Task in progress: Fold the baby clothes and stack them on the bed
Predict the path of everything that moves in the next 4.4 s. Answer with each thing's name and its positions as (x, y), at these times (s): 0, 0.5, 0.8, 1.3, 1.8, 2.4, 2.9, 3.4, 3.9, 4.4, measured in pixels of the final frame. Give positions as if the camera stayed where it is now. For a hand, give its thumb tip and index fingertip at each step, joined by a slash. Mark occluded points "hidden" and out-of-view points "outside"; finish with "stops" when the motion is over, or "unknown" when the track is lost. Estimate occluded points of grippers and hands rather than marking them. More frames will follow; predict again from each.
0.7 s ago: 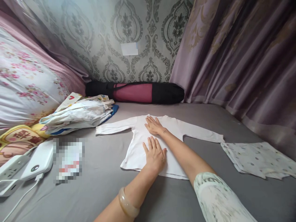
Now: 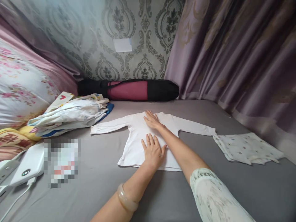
white long-sleeved baby shirt: (152, 139) (152, 139) (152, 139) (152, 139) (152, 139) (155, 138) (160, 137) (158, 138) (156, 140) (154, 140)
left hand: (164, 144)/(154, 136) (171, 152)/(165, 140) (172, 153)/(168, 141) (173, 152)/(168, 140) (169, 132)/(167, 130) (175, 125)/(175, 121) (176, 125)/(176, 120) (175, 124)/(174, 118) (152, 115)/(153, 120) (151, 117)/(149, 119)
right hand: (145, 117)/(145, 112) (170, 119)/(172, 116) (169, 121)/(171, 117) (191, 120)/(190, 117) (208, 128)/(204, 126) (201, 119)/(199, 117) (198, 109)/(199, 108) (183, 108)/(185, 107) (162, 111)/(159, 113) (187, 108)/(180, 110)

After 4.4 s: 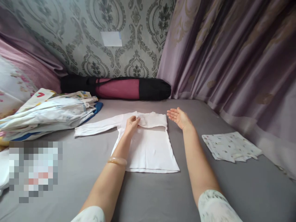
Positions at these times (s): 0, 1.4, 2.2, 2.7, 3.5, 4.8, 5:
left hand: (141, 117)/(139, 119) (131, 121)/(133, 120) (140, 124)/(140, 121) (135, 122)/(137, 119) (114, 119)/(114, 118) (87, 126)/(78, 129) (86, 126)/(78, 130)
right hand: (177, 108)/(171, 110) (154, 122)/(161, 116) (151, 122)/(155, 116) (154, 119)/(159, 114) unknown

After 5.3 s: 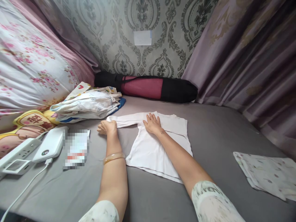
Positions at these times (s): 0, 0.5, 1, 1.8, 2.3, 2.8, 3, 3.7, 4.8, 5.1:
left hand: (112, 123)/(108, 123) (113, 111)/(111, 111) (123, 98)/(121, 97) (157, 105)/(153, 98) (142, 109)/(141, 106) (145, 124)/(147, 114) (145, 124)/(147, 117) (158, 124)/(162, 118) (155, 120)/(147, 115) (154, 120)/(149, 115)
right hand: (144, 120)/(147, 115) (141, 121)/(143, 116) (139, 120)/(141, 117) (162, 111)/(154, 115) (167, 122)/(166, 119) (174, 122)/(174, 117) unknown

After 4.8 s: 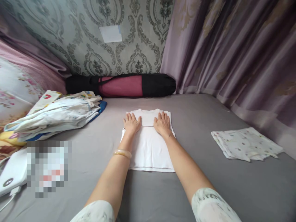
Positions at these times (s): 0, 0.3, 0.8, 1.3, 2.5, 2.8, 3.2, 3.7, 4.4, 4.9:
left hand: (140, 117)/(132, 114) (139, 117)/(134, 114) (138, 115)/(134, 116) (140, 116)/(143, 113) (142, 121)/(141, 115) (144, 126)/(144, 119) (141, 127)/(140, 118) (135, 133)/(133, 124) (125, 134)/(123, 137) (124, 133)/(124, 127)
right hand: (156, 118)/(160, 113) (155, 118)/(160, 113) (156, 115)/(160, 115) (156, 116)/(156, 110) (152, 121)/(150, 114) (149, 126)/(147, 119) (154, 124)/(153, 117) (160, 131)/(161, 122) (157, 145)/(157, 133) unknown

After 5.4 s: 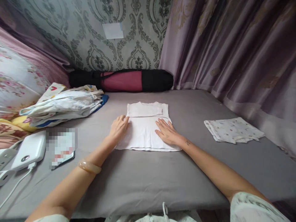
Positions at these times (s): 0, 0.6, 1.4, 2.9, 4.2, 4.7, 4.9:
white long-sleeved baby shirt: (148, 126) (148, 126) (148, 126) (147, 125) (148, 117) (149, 114) (149, 114)
left hand: (129, 123)/(130, 120) (140, 133)/(139, 124) (146, 158)/(151, 152) (141, 140)/(140, 143) (127, 112)/(127, 114) (129, 106)/(130, 106) (129, 105)/(131, 104)
right hand: (156, 130)/(156, 122) (158, 131)/(159, 123) (151, 163)/(146, 146) (172, 147)/(169, 143) (170, 111)/(169, 112) (167, 106)/(169, 107) (167, 104)/(168, 105)

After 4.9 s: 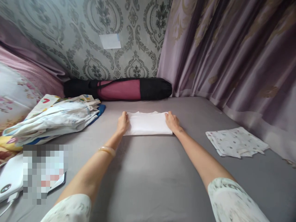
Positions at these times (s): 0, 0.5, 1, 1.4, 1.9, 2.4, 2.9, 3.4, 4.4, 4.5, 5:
left hand: (127, 116)/(128, 115) (128, 114)/(128, 114) (129, 115)/(128, 115) (129, 115)/(127, 115) (130, 114)/(126, 120) (127, 129)/(123, 132) (124, 130)/(123, 133) (126, 123)/(124, 128) (123, 125)/(124, 128) stops
right hand: (166, 114)/(168, 115) (166, 113)/(168, 114) (166, 113)/(168, 115) (166, 114)/(168, 115) (169, 114)/(168, 118) (169, 127)/(171, 131) (170, 129)/(170, 131) (151, 120)/(150, 122) (128, 113)/(128, 114) stops

